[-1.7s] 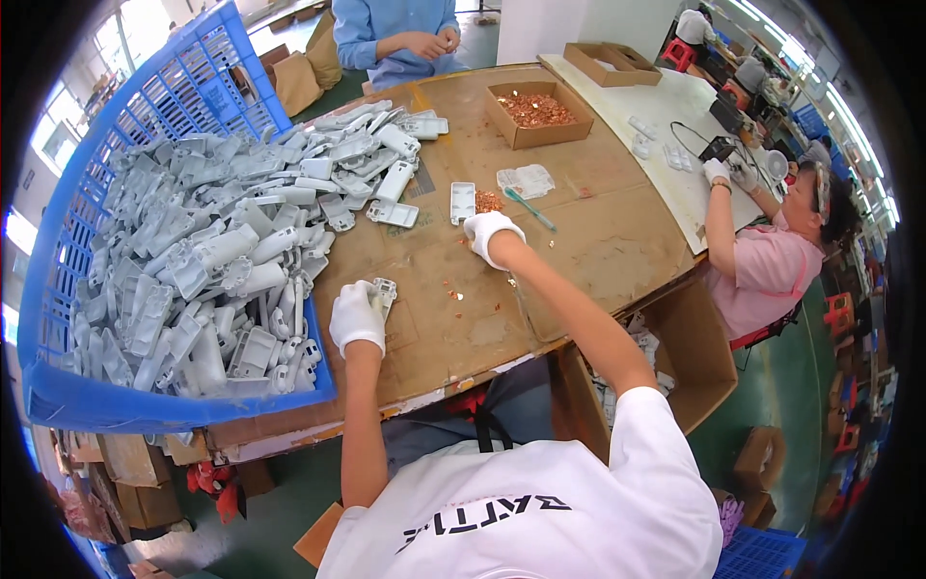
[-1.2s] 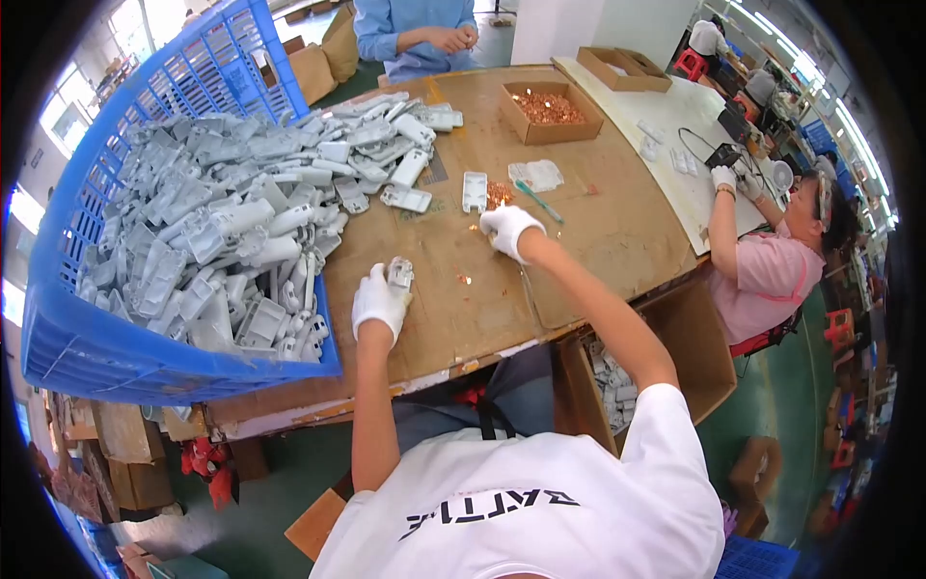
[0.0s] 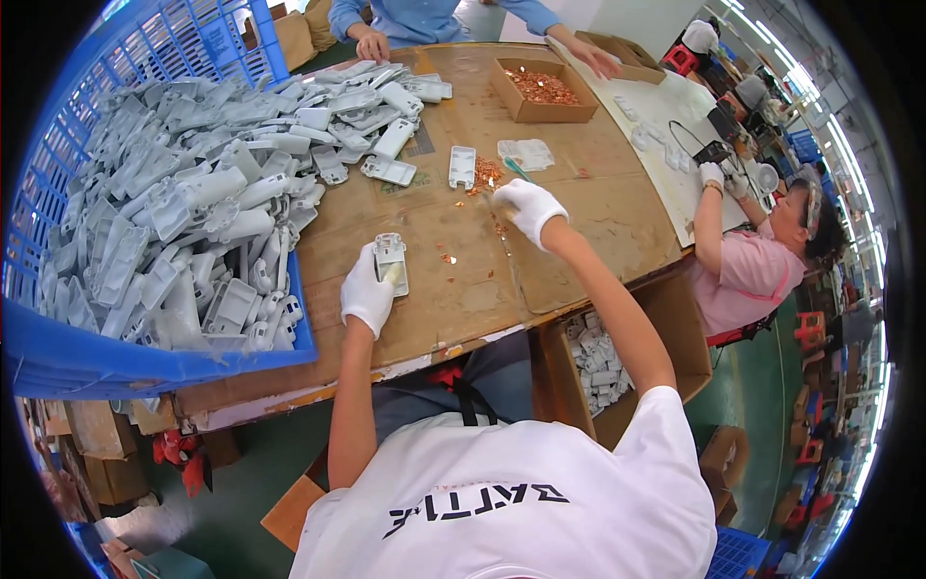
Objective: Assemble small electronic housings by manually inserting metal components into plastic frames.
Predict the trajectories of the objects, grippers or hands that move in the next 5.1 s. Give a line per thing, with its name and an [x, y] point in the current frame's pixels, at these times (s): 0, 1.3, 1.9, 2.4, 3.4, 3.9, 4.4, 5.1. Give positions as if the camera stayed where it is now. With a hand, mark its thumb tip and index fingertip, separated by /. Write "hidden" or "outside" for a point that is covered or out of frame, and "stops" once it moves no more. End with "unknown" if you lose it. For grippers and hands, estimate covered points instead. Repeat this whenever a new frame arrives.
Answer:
white plastic housing: [391, 263] [402, 272] [379, 278] [392, 261] [417, 260] [449, 265] [450, 256] [443, 250]
left hand: [395, 266]/[383, 251] [392, 276]/[388, 239] [391, 272]/[379, 240] [443, 248]/[437, 224] [416, 266]/[407, 232] [443, 263]/[441, 233] [442, 244]/[448, 224] [439, 237]/[438, 224]
right hand: [501, 214]/[502, 202] [444, 244]/[450, 231] [425, 240]/[425, 227] [446, 229]/[449, 220] [416, 248]/[418, 237] [448, 250]/[448, 244] [453, 245]/[458, 241] [451, 253]/[449, 224]

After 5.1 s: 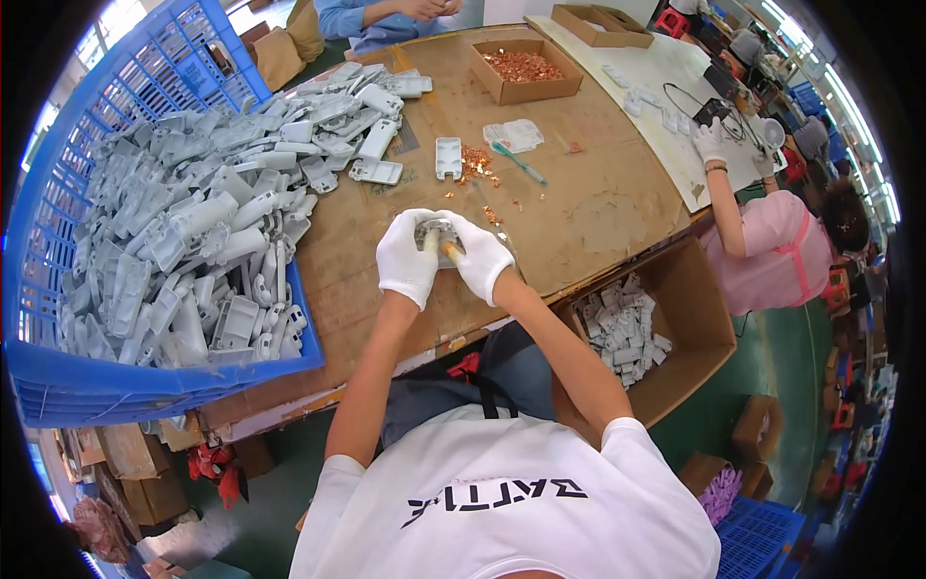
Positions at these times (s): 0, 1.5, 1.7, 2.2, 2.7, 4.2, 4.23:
white plastic housing: [438, 243] [475, 186] [592, 135] hidden hidden hidden hidden
white plastic housing: [376, 171] [376, 171] [373, 173] [368, 227] [367, 231] [395, 270] [394, 270]
left hand: [432, 231]/[430, 218] [453, 183]/[448, 174] [388, 197]/[373, 180] [364, 233]/[349, 230] [361, 238]/[343, 214] [395, 271]/[383, 243] [395, 271]/[383, 243]
right hand: [447, 245]/[442, 216] [490, 206]/[484, 183] [597, 146]/[590, 138] [531, 171]/[527, 159] [493, 175]/[489, 173] [480, 207]/[476, 201] [479, 207]/[474, 202]

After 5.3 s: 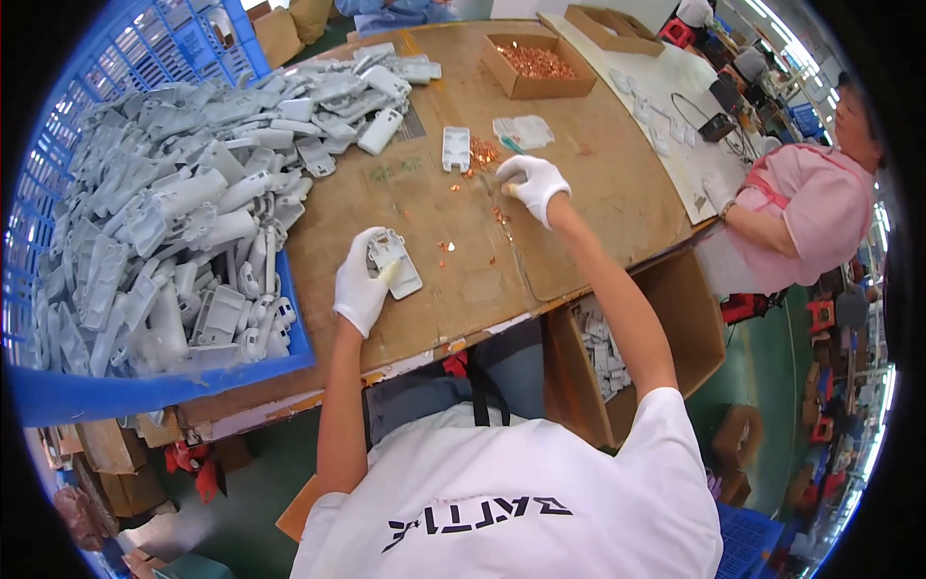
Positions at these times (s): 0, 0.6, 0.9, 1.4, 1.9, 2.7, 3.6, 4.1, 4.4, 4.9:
white plastic housing: [395, 265] [413, 245] [410, 234] [423, 214] [435, 234] [446, 258] [433, 216] [652, 128] hidden hidden
white plastic housing: hidden hidden hidden hidden hidden hidden hidden hidden [279, 239] [314, 272]
left hand: [394, 265]/[381, 234] [412, 246]/[400, 215] [410, 235]/[394, 198] [426, 221]/[406, 187] [429, 237]/[419, 200] [429, 241]/[431, 223] [423, 206]/[422, 196] [323, 255]/[294, 222] [323, 257]/[301, 227] [383, 263]/[372, 239]
right hand: [506, 188]/[499, 175] [512, 199]/[503, 195] [487, 187]/[486, 183] [423, 215]/[428, 209] [427, 223]/[431, 216] [444, 245]/[450, 236] [442, 243]/[457, 189] [647, 138]/[653, 132] [558, 136]/[547, 119] [511, 177]/[505, 173]

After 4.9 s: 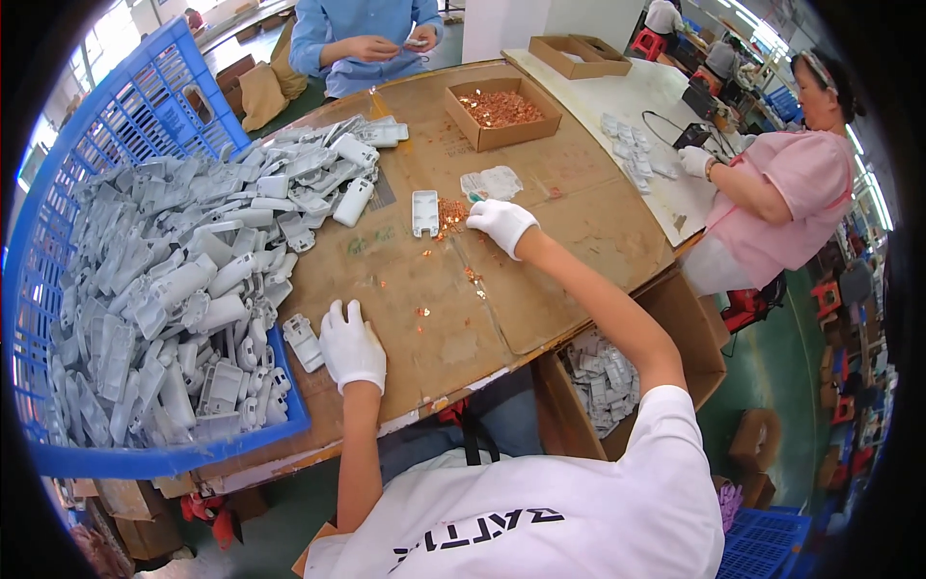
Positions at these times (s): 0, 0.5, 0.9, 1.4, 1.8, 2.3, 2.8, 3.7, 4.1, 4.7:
white plastic housing: [304, 342] [285, 328] [347, 321] [374, 310] [373, 312] [378, 316] [397, 321] [397, 324] [394, 321] [381, 326]
left hand: [367, 329]/[354, 307] [345, 325]/[313, 301] [400, 337]/[384, 311] [366, 321]/[358, 303] [374, 315]/[366, 302] [385, 319]/[368, 305] [385, 320]/[379, 305] [382, 312]/[374, 302] [379, 311]/[376, 297] [371, 319]/[367, 307]
right hand: [483, 230]/[476, 228] [492, 220]/[489, 218] [500, 212]/[500, 207] [422, 283]/[411, 274] [380, 306]/[373, 300] [374, 303]/[379, 293] [392, 307]/[393, 295] [393, 301]/[385, 302] [402, 334]/[397, 319] [395, 349]/[391, 306]

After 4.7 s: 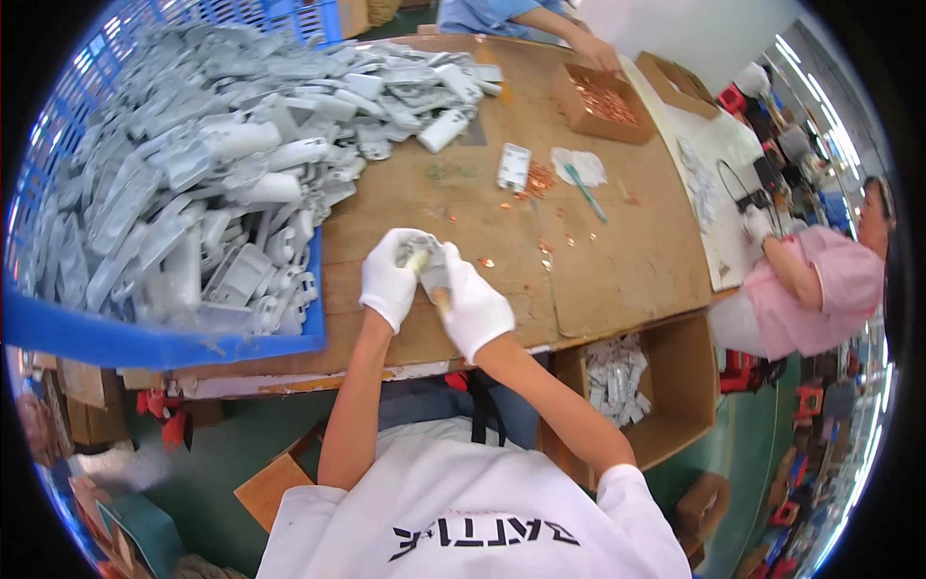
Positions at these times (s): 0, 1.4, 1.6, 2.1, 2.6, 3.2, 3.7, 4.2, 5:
white plastic housing: hidden hidden hidden [342, 216] [416, 238] [419, 266] [547, 215] [562, 161] [599, 151]
left hand: [424, 254]/[424, 240] [312, 233]/[312, 225] [322, 237]/[322, 227] [336, 254]/[336, 239] [420, 275]/[425, 263] [409, 282]/[408, 271] [533, 257]/[519, 224] [547, 234]/[531, 183] [571, 233]/[539, 147]
right hand: [439, 293]/[450, 247] [538, 211]/[535, 202] [543, 206]/[537, 204] [533, 218]/[530, 214] [506, 254]/[501, 244] [537, 283]/[531, 282] [539, 230]/[536, 213] [533, 194]/[532, 159] [551, 206]/[534, 209]

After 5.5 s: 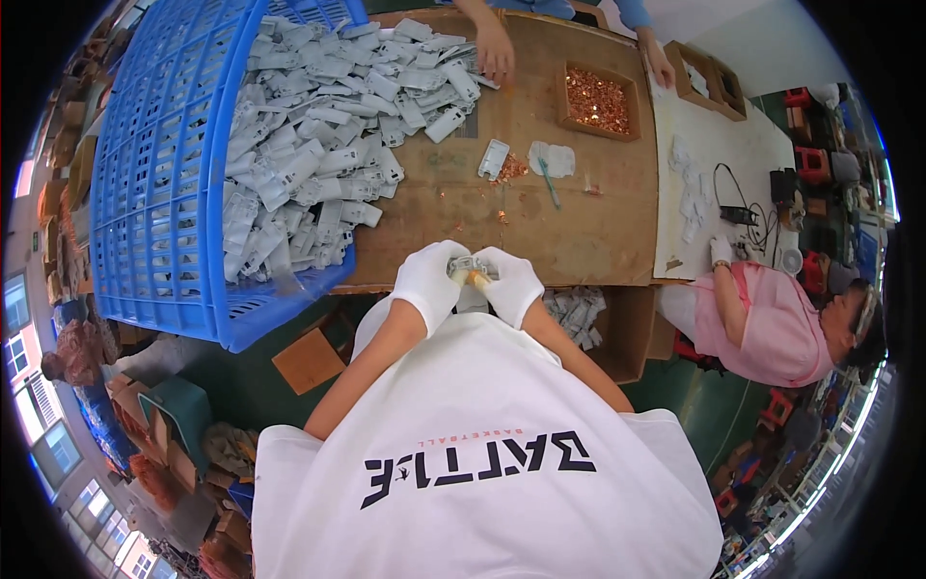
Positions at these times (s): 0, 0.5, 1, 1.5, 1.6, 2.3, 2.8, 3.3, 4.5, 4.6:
white plastic housing: [470, 279] [479, 280] [475, 275] [660, 229] [665, 217] [669, 230] stops
white plastic housing: hidden hidden hidden hidden hidden hidden [372, 181] [376, 185] [466, 214] [466, 215]
left hand: [458, 272]/[463, 253] [462, 271]/[466, 262] [466, 268]/[465, 261] [384, 246]/[369, 223] [367, 257]/[352, 233] [363, 207]/[365, 203] [380, 192]/[378, 179] [383, 198]/[382, 194] [465, 220]/[456, 200] [466, 221]/[456, 202]
right hand: [474, 273]/[474, 262] [468, 299]/[468, 270] [459, 307]/[494, 242] [643, 232]/[664, 224] [639, 224]/[659, 214] [512, 201]/[507, 196] [511, 190]/[512, 190] [511, 199]/[510, 194] [467, 207]/[466, 198] [469, 209]/[469, 200]

